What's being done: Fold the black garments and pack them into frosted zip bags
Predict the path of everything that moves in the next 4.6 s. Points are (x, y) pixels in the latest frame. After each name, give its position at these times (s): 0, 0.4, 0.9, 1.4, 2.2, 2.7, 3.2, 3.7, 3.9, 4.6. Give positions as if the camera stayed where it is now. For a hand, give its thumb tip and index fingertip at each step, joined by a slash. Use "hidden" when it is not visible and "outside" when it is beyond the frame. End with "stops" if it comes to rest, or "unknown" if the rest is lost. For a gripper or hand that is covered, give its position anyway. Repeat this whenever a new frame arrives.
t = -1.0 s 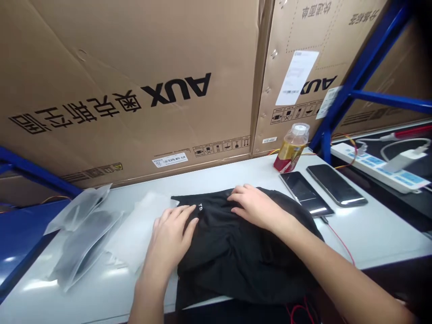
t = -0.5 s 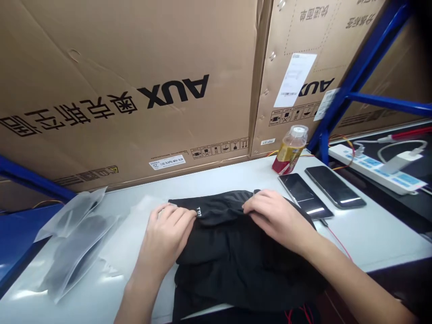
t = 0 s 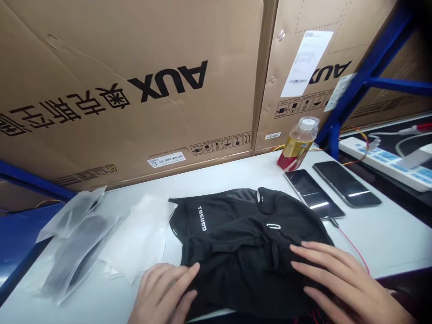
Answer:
black balaclava with white logo: (246, 265) (246, 256) (244, 243) (246, 248) (249, 256) (244, 233) (256, 246) (268, 242) (259, 229) (248, 229)
right hand: (306, 285)/(288, 260) (248, 212)/(244, 215) (247, 198)/(240, 193) (244, 194)/(236, 194) (312, 291)/(290, 262) (295, 222)/(290, 217) (281, 243)/(274, 223) (292, 230)/(299, 227) (289, 224)/(294, 203) (268, 233)/(277, 234)

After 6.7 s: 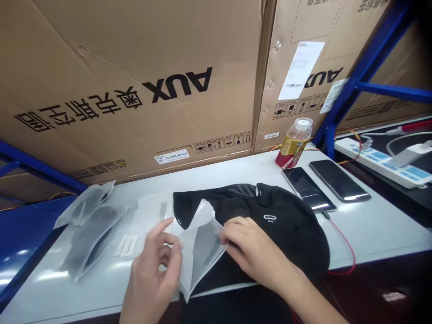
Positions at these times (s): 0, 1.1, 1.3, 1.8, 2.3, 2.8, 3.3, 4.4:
black balaclava with white logo: (228, 216) (231, 225) (263, 205) (223, 229) (214, 235) (205, 238) (207, 238) (205, 250)
frosted zip bag: (197, 248) (199, 238) (202, 236) (196, 234) (199, 240) (198, 242) (200, 242) (203, 251)
left hand: (181, 245)/(184, 231) (191, 238)/(198, 248) (202, 237)/(208, 250) (203, 234)/(213, 244) (210, 235)/(212, 216) (212, 243)/(209, 210) (215, 242)/(213, 212) (220, 202)/(223, 209)
right hand: (229, 243)/(224, 249) (237, 223)/(244, 215) (255, 204)/(260, 189) (226, 238)/(223, 221) (221, 247)/(215, 239) (212, 253)/(199, 238) unknown

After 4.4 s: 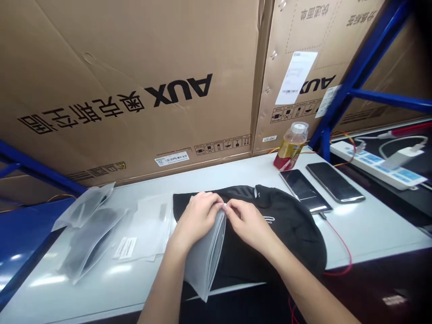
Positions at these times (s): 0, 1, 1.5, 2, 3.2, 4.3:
black balaclava with white logo: (206, 250) (192, 227) hidden hidden hidden hidden
black balaclava with white logo: (246, 252) (246, 252) (246, 252) (246, 252) (250, 235) (247, 239)
frosted zip bag: (204, 250) (190, 225) hidden hidden (92, 221) (92, 221)
left hand: (221, 203)/(223, 210) (197, 235)/(196, 210) unknown
right hand: (225, 207)/(228, 219) (250, 229)/(258, 245) (255, 229)/(261, 244) (257, 230)/(260, 245) (286, 197)/(285, 194) (265, 209)/(262, 212)

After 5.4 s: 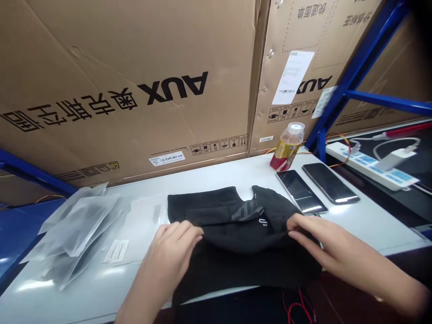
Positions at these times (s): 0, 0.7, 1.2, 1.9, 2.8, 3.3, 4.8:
black balaclava with white logo: (244, 234) (258, 230) (232, 231) (235, 228) (218, 221) (218, 229) (218, 217)
frosted zip bag: (138, 229) (138, 229) (138, 229) (138, 229) (138, 229) (141, 228) (187, 246)
left hand: (197, 235)/(202, 237) (270, 251)/(267, 222) (218, 248)/(227, 237) (228, 250)/(238, 234) (254, 306)/(266, 271) (164, 222)/(159, 222) (202, 239)/(210, 236)
right hand: (291, 231)/(292, 232) (292, 229)/(305, 230) (244, 233)/(232, 215) (246, 216)/(258, 217) (212, 239)/(214, 228) (226, 240)/(214, 229) (212, 235)/(206, 225)

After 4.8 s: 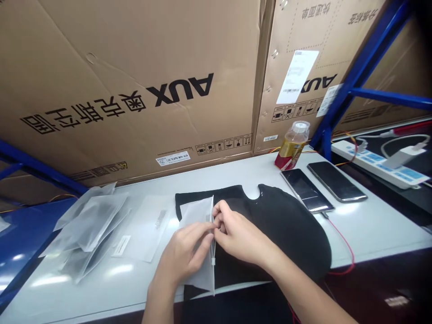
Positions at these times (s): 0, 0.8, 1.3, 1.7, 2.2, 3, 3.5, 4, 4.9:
black balaclava with white logo: (226, 216) (226, 216) (225, 224) (215, 223) (207, 229) (205, 238) (204, 246) (203, 242) (212, 236)
frosted zip bag: (196, 241) (192, 243) (191, 242) (191, 242) (188, 246) (187, 250) (189, 248) (185, 245) (185, 248)
left hand: (209, 235)/(218, 232) (193, 230)/(189, 249) (204, 225)/(198, 244) (204, 223)/(204, 238) (198, 233)/(194, 248) (198, 249)/(199, 258) (203, 249)/(207, 244) (200, 239)/(196, 255) (203, 242)/(197, 214)
right hand: (219, 231)/(213, 221) (221, 231)/(213, 228) (237, 239)/(217, 216) (225, 233)/(212, 209) (212, 234)/(207, 215) (211, 236)/(204, 228) (210, 240)/(206, 238) (206, 247)/(202, 245) (209, 221)/(210, 211)

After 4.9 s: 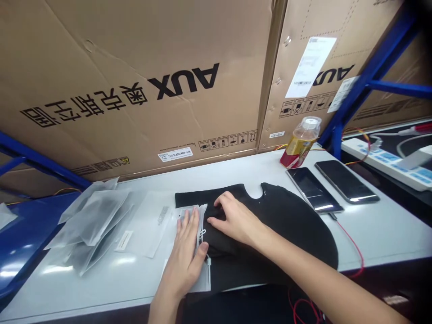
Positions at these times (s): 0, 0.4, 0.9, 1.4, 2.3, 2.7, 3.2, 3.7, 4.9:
black balaclava with white logo: (215, 236) (215, 237) (214, 239) (211, 244) (204, 253) (207, 255) (206, 251) (202, 253) (204, 243)
frosted zip bag: (187, 248) (188, 249) (187, 249) (187, 250) (188, 256) (189, 250) (187, 250) (182, 244) (180, 241)
left hand: (205, 241)/(199, 212) (211, 247)/(200, 213) (205, 240)/(200, 212) (203, 239)/(198, 211) (197, 235)/(201, 210) (205, 234)/(207, 210) (204, 234)/(205, 209) (203, 235)/(209, 221) (215, 254)/(200, 217)
right hand: (211, 219)/(213, 209) (212, 219)/(205, 217) (211, 227)/(208, 224) (217, 260)/(201, 235) (213, 264)/(201, 253) (211, 251)/(205, 238) (215, 263)/(205, 246) (205, 271)/(198, 253) (220, 240)/(206, 220)

